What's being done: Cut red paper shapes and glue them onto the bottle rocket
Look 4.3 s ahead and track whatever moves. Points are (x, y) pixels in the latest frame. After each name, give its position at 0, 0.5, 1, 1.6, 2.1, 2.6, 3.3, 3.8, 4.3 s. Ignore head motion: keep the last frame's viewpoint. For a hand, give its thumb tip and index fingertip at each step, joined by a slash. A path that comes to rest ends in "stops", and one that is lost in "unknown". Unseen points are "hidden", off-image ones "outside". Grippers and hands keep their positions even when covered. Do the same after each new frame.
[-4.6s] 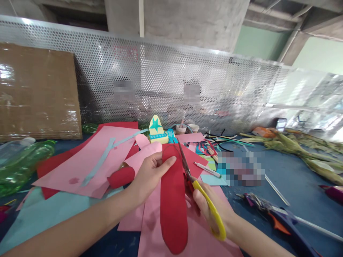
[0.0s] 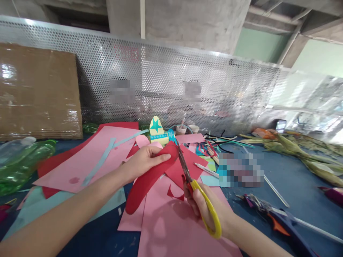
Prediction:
red paper strip with rounded ends: (151, 176) (149, 179) (147, 179) (143, 175) (154, 168) (163, 161) (142, 147) (149, 152) (147, 153)
yellow and red handled scissors: (193, 186) (194, 186) (195, 187) (195, 186) (197, 184) (199, 182) (196, 188) stops
left hand: (173, 157)/(170, 163) (174, 158)/(170, 167) (174, 158)/(170, 166) (171, 158)/(169, 162) (165, 150)/(166, 145) (192, 172)/(182, 186) (173, 151)/(171, 155) (177, 157)/(175, 159) (176, 157)/(176, 158)
right hand: (190, 190)/(187, 201) (192, 190)/(190, 201) (194, 188)/(193, 200) (189, 185)/(196, 200) unknown

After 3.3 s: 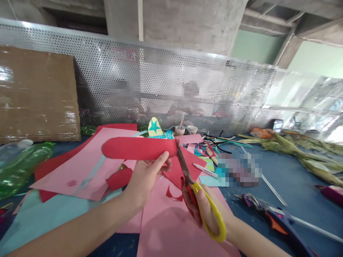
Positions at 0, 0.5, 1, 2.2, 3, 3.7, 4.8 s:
red paper strip with rounded ends: (140, 148) (147, 154) (145, 154) (149, 148) (148, 147) (141, 146) (146, 154)
left hand: (171, 153)/(169, 157) (175, 158)/(173, 160) (174, 158)/(174, 159) (171, 156)/(170, 164) (171, 155)/(170, 163) (170, 152)/(169, 158) (175, 159)/(175, 164)
right hand: (194, 188)/(186, 203) (192, 190)/(184, 200) (196, 188)/(187, 202) (194, 189)/(190, 203) (194, 188)/(190, 201) (188, 186)/(190, 202) (194, 199)/(183, 202)

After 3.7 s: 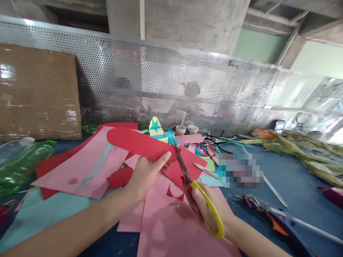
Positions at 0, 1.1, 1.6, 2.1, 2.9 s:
red paper strip with rounded ends: (143, 145) (147, 152) (146, 151) (146, 152) (154, 147)
left hand: (171, 151)/(171, 157) (176, 158)/(176, 163) (176, 158)/(175, 163) (177, 158)/(175, 163) (176, 155)/(174, 160)
right hand: (189, 186)/(191, 202) (196, 199)/(184, 202) (196, 197)/(186, 202) (197, 194)/(189, 202) (195, 195)/(191, 203)

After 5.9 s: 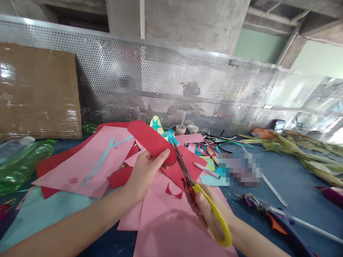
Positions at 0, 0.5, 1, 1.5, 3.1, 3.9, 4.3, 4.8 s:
red paper strip with rounded ends: (152, 142) (154, 144) (154, 141) (150, 135) (157, 143) (182, 172) (179, 178) (175, 171)
left hand: (171, 149)/(170, 157) (172, 150)/(170, 157) (175, 151)/(173, 159) (176, 152)/(175, 156) (171, 152)/(170, 157) (191, 196)/(187, 166) unknown
right hand: (195, 191)/(192, 203) (196, 195)/(191, 204) (194, 196)/(186, 202) (195, 195)/(188, 202) (191, 192)/(193, 203) (193, 183)/(195, 182) (193, 193)/(177, 181) (182, 183)/(181, 189)

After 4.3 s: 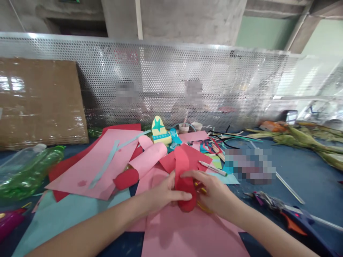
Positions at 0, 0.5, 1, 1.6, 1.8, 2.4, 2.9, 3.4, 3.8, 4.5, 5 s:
red paper strip with rounded ends: (184, 177) (179, 170) (186, 167) (187, 171) (186, 171) (188, 169) (187, 169) (186, 168) stops
right hand: (199, 193)/(181, 180) (186, 182)/(186, 189) (191, 174)/(197, 177) (191, 177)/(198, 179) (190, 177)/(198, 179) (193, 172)/(197, 175) (190, 180)/(193, 174) (191, 181)/(194, 174) (191, 180)/(195, 174) (189, 183)/(193, 174) (188, 183)/(193, 173)

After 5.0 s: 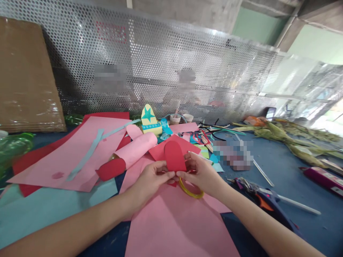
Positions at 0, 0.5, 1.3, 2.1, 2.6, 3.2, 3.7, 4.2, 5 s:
red paper strip with rounded ends: (175, 156) (174, 151) (176, 151) (179, 150) (180, 148) (183, 149) (184, 162) (184, 154) (189, 148)
left hand: (182, 173)/(179, 172) (176, 165)/(168, 156) (176, 164)/(165, 154) (176, 165)/(171, 163) (177, 164)/(176, 159) (177, 166)/(180, 164) (179, 164)/(175, 163) (180, 160)/(173, 158) (181, 161)/(176, 154)
right hand: (177, 173)/(181, 163) (181, 165)/(186, 157) (181, 165)/(184, 164) (179, 166)/(181, 165) (180, 167)/(183, 165) (178, 169)/(177, 165) (185, 166)/(181, 163) unknown

